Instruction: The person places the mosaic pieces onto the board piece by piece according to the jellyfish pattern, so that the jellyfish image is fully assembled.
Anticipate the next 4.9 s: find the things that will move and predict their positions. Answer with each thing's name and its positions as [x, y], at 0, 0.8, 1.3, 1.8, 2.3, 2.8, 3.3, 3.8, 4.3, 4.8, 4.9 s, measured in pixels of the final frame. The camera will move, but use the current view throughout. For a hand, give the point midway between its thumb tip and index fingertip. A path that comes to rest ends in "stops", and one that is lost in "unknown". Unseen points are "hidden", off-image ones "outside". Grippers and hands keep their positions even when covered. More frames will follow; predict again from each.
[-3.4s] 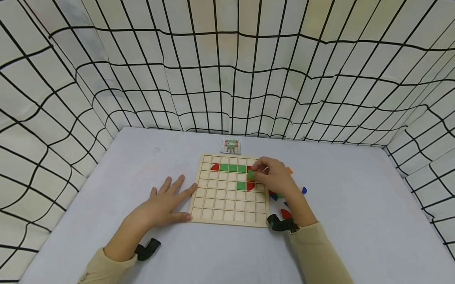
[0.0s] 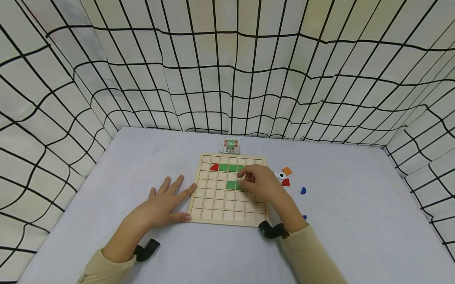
green square tile: [275, 185] [275, 185] [275, 185] [275, 185] [275, 185] [274, 185] [274, 184] [276, 184] [273, 183] [267, 180] [265, 179]
right hand: [230, 181] [256, 165] [263, 161] [265, 165] [263, 177] [263, 184] [265, 185] [266, 184] [264, 181] [258, 176] [257, 175]

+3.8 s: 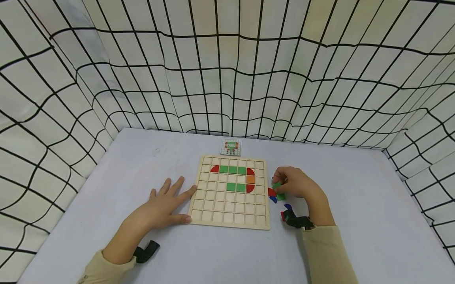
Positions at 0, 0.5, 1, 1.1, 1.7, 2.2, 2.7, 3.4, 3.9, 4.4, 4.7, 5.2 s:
green square tile: [277, 186] [273, 185] [267, 182] [265, 181] [256, 180] [249, 181] [241, 185] [233, 172] [227, 169] [221, 179] [221, 181] [220, 186]
right hand: [267, 186] [264, 183] [259, 178] [257, 177] [248, 176] [240, 178] [233, 181] [226, 169] [218, 165] [212, 175] [212, 178] [211, 183]

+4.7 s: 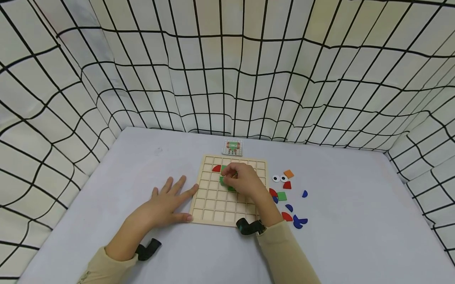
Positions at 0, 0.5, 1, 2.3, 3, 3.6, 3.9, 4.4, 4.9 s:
red quarter-circle tile: [287, 185] [287, 185] [287, 185] [287, 185] [287, 186] [286, 184] [284, 184] [272, 167] [253, 171]
right hand: [214, 178] [213, 183] [213, 181] [267, 165] [274, 181] [276, 185] [274, 185] [261, 170] [242, 173]

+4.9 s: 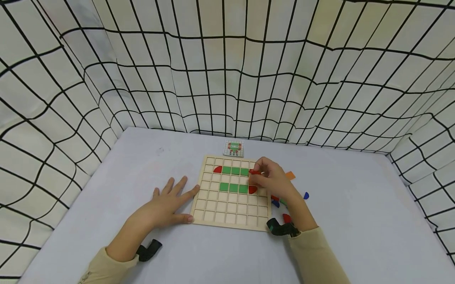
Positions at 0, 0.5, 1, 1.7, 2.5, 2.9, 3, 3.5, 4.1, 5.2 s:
red quarter-circle tile: [255, 172] [244, 182] [240, 180] [238, 180] [228, 165] [220, 163] [217, 165] [214, 178] [215, 183] [215, 185]
right hand: [243, 174] [232, 184] [229, 180] [227, 180] [220, 164] [211, 162] [209, 165] [206, 176] [206, 181] [214, 172]

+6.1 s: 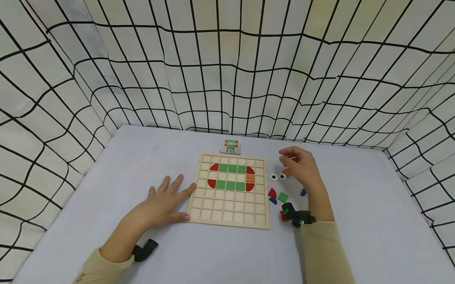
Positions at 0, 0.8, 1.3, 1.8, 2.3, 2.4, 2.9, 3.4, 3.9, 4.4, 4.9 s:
orange square tile: [287, 172] [287, 172] [286, 172] [285, 172] [285, 170] [285, 169] [275, 165] [257, 167] [250, 169] [241, 173] [234, 175]
right hand: [271, 155] [281, 163] [279, 166] [277, 170] [277, 169] [276, 168] [265, 162] [249, 164] [241, 166] [233, 170] [225, 173]

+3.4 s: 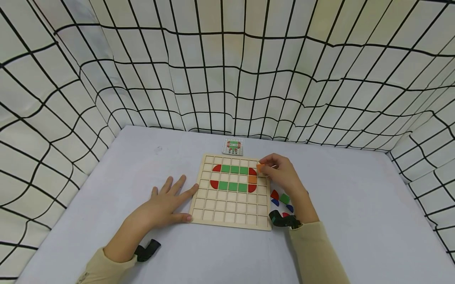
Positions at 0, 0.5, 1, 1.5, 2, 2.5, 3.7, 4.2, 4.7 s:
orange square tile: [260, 168] [253, 171] [244, 174] [237, 176] [230, 172] [218, 160] [216, 175] stops
right hand: [251, 165] [244, 168] [236, 171] [227, 174] [221, 169] [211, 159] [207, 174] stops

